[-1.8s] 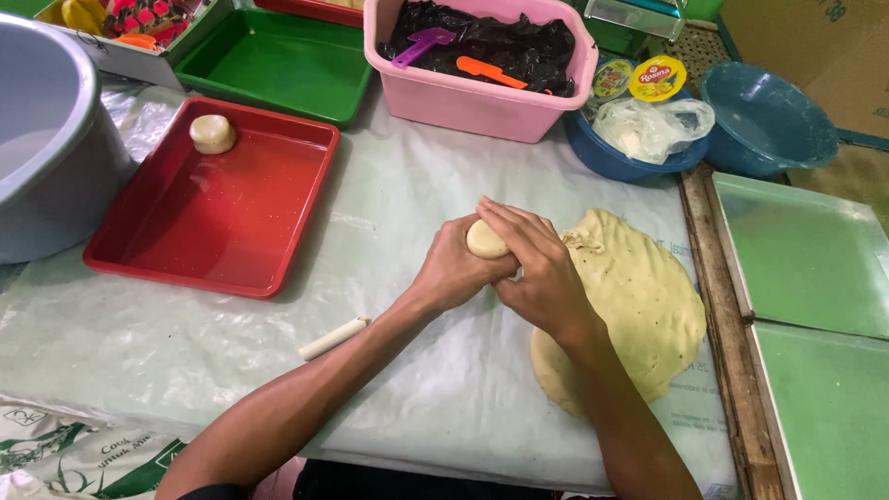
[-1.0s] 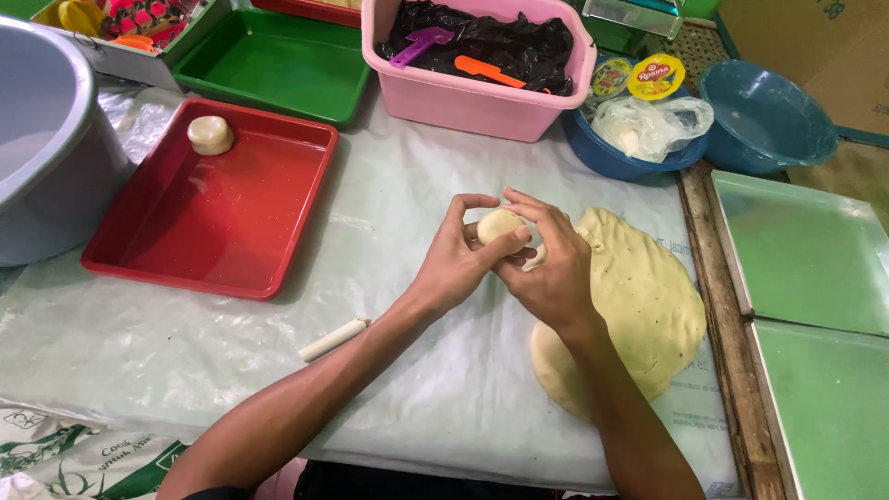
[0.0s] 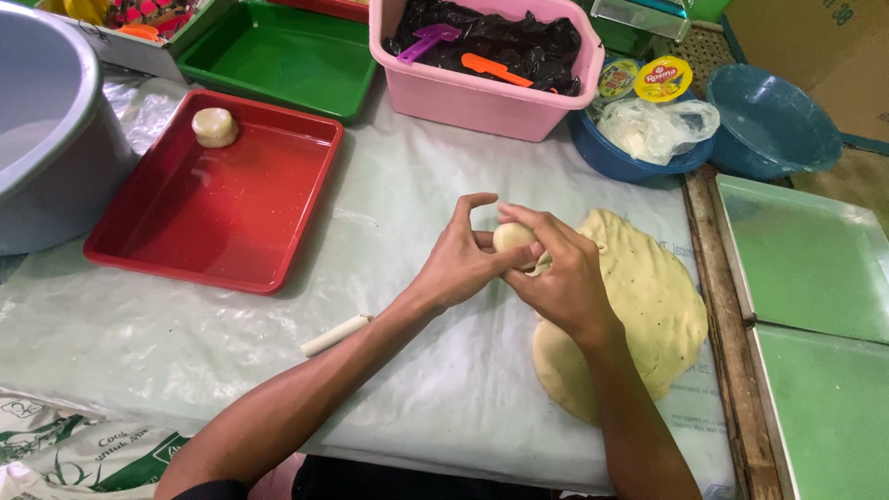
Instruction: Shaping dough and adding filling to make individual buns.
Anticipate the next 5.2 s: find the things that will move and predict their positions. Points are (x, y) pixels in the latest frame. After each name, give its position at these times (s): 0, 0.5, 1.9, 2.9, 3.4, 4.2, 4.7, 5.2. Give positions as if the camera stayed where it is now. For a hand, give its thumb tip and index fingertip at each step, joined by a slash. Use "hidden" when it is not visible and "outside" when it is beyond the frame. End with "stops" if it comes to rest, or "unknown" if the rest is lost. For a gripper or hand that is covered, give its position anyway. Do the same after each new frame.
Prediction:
round dough bun: (515, 243) (508, 256) (259, 127) stops
left hand: (531, 254)/(495, 201) (527, 268)/(501, 207) (489, 307)/(471, 312) (493, 303)/(480, 299) (497, 305)/(504, 278) (576, 254)/(567, 222) (581, 271)/(562, 237) (579, 267)/(569, 239)
right hand: (502, 257)/(498, 210) (507, 281)/(491, 243) (262, 141)/(241, 114) (263, 152)/(235, 116) (353, 162)/(334, 136) (568, 228)/(573, 225) (562, 212)/(579, 229) (562, 207)/(569, 244)

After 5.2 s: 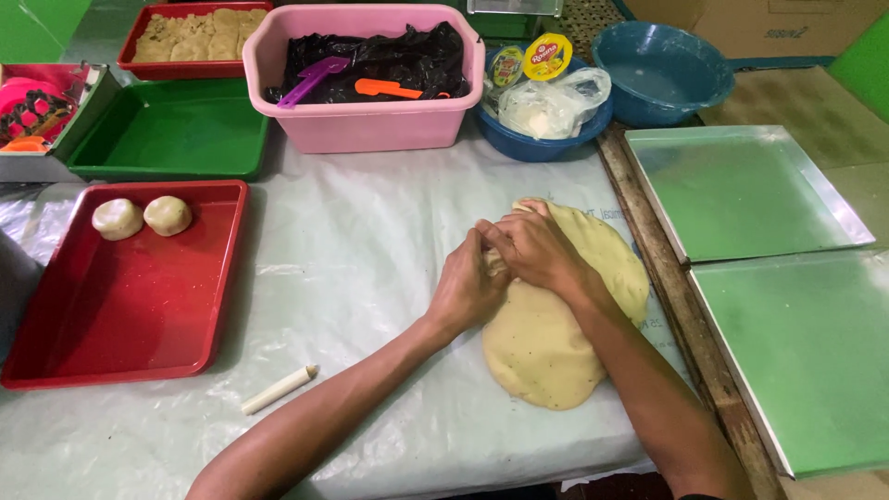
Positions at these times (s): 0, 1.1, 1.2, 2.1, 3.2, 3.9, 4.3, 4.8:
small torn piece of dough: hidden (560, 224) (563, 223) (502, 231) (475, 241) (485, 250) (471, 245) (465, 235)
left hand: (510, 275)/(493, 251) (521, 274)/(505, 251) (522, 273)/(504, 251) (452, 222)/(487, 209) (500, 217)/(484, 254) (512, 244)/(494, 274) (468, 200)/(496, 231) (490, 225)/(498, 223)
right hand: (476, 223)/(499, 253) (555, 179)/(558, 222) (560, 179)/(568, 220) (541, 224)/(506, 199) (495, 262)/(491, 235) (509, 225)/(502, 221) (522, 221)/(507, 210) (514, 230)/(515, 199)

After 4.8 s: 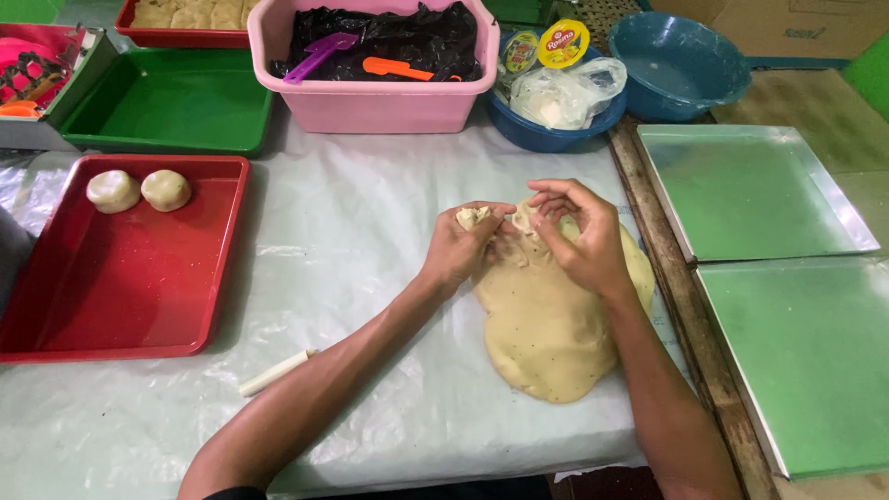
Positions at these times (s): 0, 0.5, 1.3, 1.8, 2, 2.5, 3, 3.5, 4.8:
small torn piece of dough: (475, 222) (479, 228) (509, 241) (563, 231) (558, 224) (402, 268) (417, 250) (411, 245) (419, 251)
left hand: (502, 213)/(510, 211) (516, 216)/(497, 254) (478, 178)/(526, 211) (469, 188)/(513, 217) (447, 204)/(484, 219) (377, 202)/(433, 190) (441, 229)/(453, 237) (445, 233)/(434, 260) (438, 254)/(432, 261)
right hand: (527, 218)/(531, 186) (519, 225)/(517, 201) (486, 261)/(486, 209) (522, 195)/(544, 247) (526, 185)/(550, 241) (398, 250)/(385, 261) (402, 257)/(412, 198) (422, 238)/(413, 224) (423, 236)/(416, 228)

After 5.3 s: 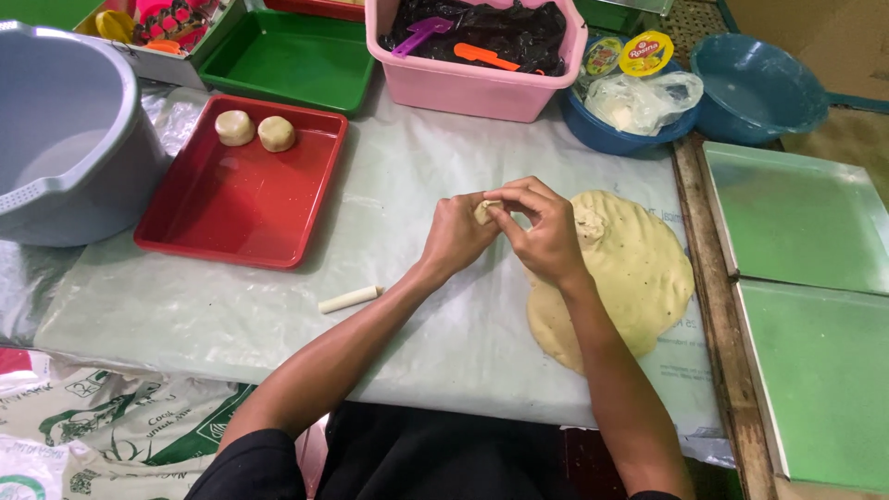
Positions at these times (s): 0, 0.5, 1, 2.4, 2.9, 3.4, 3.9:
small torn piece of dough: (485, 212) (488, 215) (487, 214) (485, 216) (485, 213) (543, 214) (559, 218)
left hand: (497, 215)/(495, 223) (506, 217)/(494, 225) (498, 201)/(498, 227) (487, 186)/(492, 212) (454, 167)/(505, 198) (474, 164)/(541, 217) (494, 179)/(530, 201)
right hand: (487, 209)/(485, 193) (529, 173)/(527, 165) (577, 214)/(580, 204) (546, 193)/(558, 195) (461, 219)/(471, 183) (515, 189)/(516, 207) (545, 185)/(533, 225)

